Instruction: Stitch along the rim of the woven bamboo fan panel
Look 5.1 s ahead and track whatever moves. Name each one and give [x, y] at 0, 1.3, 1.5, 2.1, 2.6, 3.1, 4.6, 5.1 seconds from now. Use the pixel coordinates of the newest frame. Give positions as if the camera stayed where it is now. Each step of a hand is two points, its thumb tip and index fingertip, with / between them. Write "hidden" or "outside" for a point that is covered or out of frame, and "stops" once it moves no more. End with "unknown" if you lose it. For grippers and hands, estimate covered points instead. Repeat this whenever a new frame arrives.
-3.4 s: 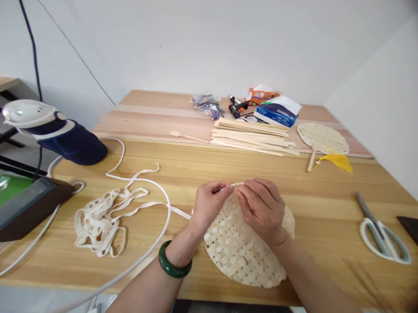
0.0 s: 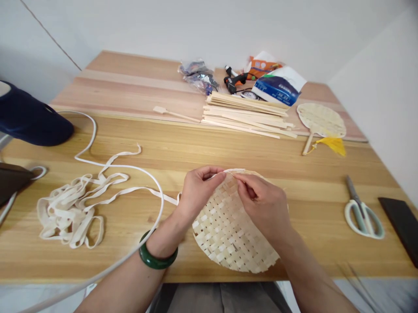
round woven bamboo fan panel: [236, 224] [235, 227] [235, 224] [234, 224] [239, 226] [242, 230] [249, 252] [241, 243]
sewing needle with thread: [233, 176] [226, 177] [229, 175] [233, 178] [244, 168] [233, 171] [261, 156] [270, 152]
left hand: [229, 173]/[227, 175] [228, 177]/[225, 180] [227, 176]/[225, 177] [226, 174]/[225, 176] [231, 176]/[229, 178] [237, 181]/[235, 181] [242, 188]/[240, 192] [239, 186]/[236, 190]
right hand: [241, 182]/[232, 177] [233, 178]/[230, 183] [233, 178]/[235, 183] [236, 183]/[239, 193] [247, 167]/[246, 170] [234, 174]/[235, 178] [262, 145]/[264, 147] [269, 150]/[275, 154]

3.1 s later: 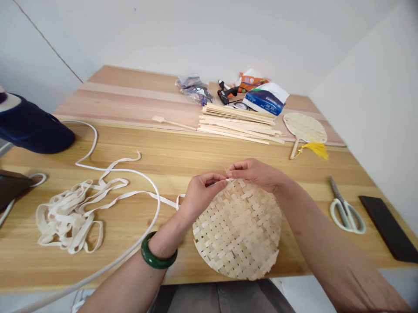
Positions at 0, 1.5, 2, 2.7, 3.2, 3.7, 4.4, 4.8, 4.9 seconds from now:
round woven bamboo fan panel: [237, 228] [243, 247] [237, 240] [228, 233] stops
sewing needle with thread: [227, 173] [252, 159] [260, 156] [255, 153] [252, 153] [254, 161] [250, 171] [247, 172] [246, 172]
left hand: [231, 182]/[230, 183] [235, 187]/[234, 192] [233, 186]/[230, 191] [227, 183]/[226, 187] [219, 175]/[219, 171] [204, 167]/[208, 163] [197, 206]/[198, 193] stops
right hand: [228, 176]/[230, 179] [252, 150]/[254, 151] [259, 154]/[264, 157] [253, 156]/[254, 156] [251, 154]/[251, 155] [251, 165]/[250, 165] [251, 170]/[251, 171] stops

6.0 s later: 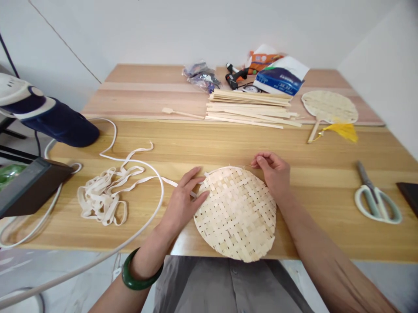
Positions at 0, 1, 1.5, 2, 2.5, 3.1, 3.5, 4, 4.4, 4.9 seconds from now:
sewing needle with thread: [255, 157] [264, 153] [274, 144] [273, 143] [270, 144] [260, 143] [254, 143] [236, 132] [241, 137] [232, 147]
left hand: [207, 191]/[207, 180] [204, 186]/[206, 176] [219, 166]/[227, 164] [243, 160]/[252, 157] [261, 159]/[266, 151] [260, 157]/[261, 160] [255, 154]/[254, 158] [241, 142]/[241, 146] [244, 145]/[243, 149] [233, 152]/[234, 156]
right hand: [257, 157]/[256, 158] [265, 151]/[264, 152] [274, 142]/[272, 143] [272, 143]/[272, 145] [268, 144]/[267, 145] [263, 146]/[257, 148] [262, 154]/[260, 157] [264, 165]/[262, 165] [258, 139]/[249, 140] [262, 173]/[259, 175]

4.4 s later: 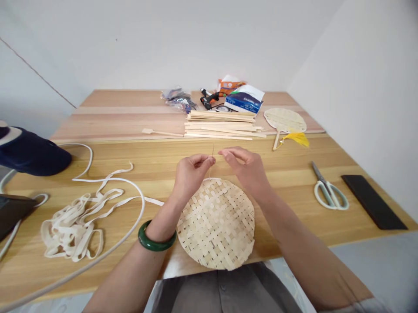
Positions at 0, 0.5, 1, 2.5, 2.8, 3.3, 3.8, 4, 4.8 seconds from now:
round woven bamboo fan panel: [216, 223] [216, 223] [216, 223] [220, 221] [224, 219] stops
sewing needle with thread: [213, 151] [209, 160] [213, 161] [217, 170] [221, 169] stops
left hand: [216, 158]/[217, 162] [210, 165]/[211, 168] [213, 168]/[214, 171] [214, 174]/[218, 177] stops
right hand: [226, 152]/[220, 153] [238, 181]/[236, 183] [235, 184]/[232, 187] [232, 179]/[231, 182] [238, 180]/[239, 183] [256, 191]/[256, 193] [252, 191]/[252, 195] [253, 189]/[251, 194] [251, 187]/[250, 192]

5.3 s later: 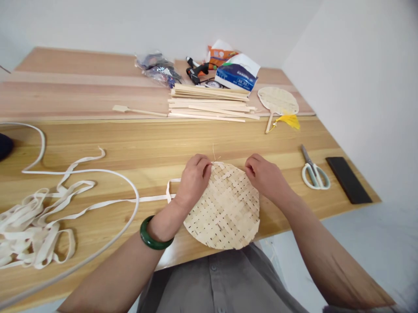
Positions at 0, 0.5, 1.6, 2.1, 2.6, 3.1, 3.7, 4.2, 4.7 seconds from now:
round woven bamboo fan panel: [221, 205] [221, 206] [222, 209] [222, 209] [222, 209] [223, 208] [233, 206] [238, 217] [222, 215]
sewing needle with thread: [214, 152] [214, 153] [211, 144] [218, 145] [215, 139] [217, 127] [230, 108] [251, 137] [277, 144]
left hand: [210, 165]/[214, 167] [211, 165]/[214, 168] [211, 152]/[213, 156] [201, 155]/[206, 151] [209, 152]/[213, 152] [211, 169]/[209, 167] [222, 163]/[222, 167] [218, 170]/[219, 174] [201, 165]/[200, 171]
right hand: [248, 167]/[247, 173] [253, 161]/[251, 163] [214, 150]/[208, 149] [215, 145]/[211, 149] [212, 140]/[208, 145] [217, 133]/[214, 139] [233, 107]/[225, 118] [249, 135]/[249, 139] [284, 143]/[277, 145]

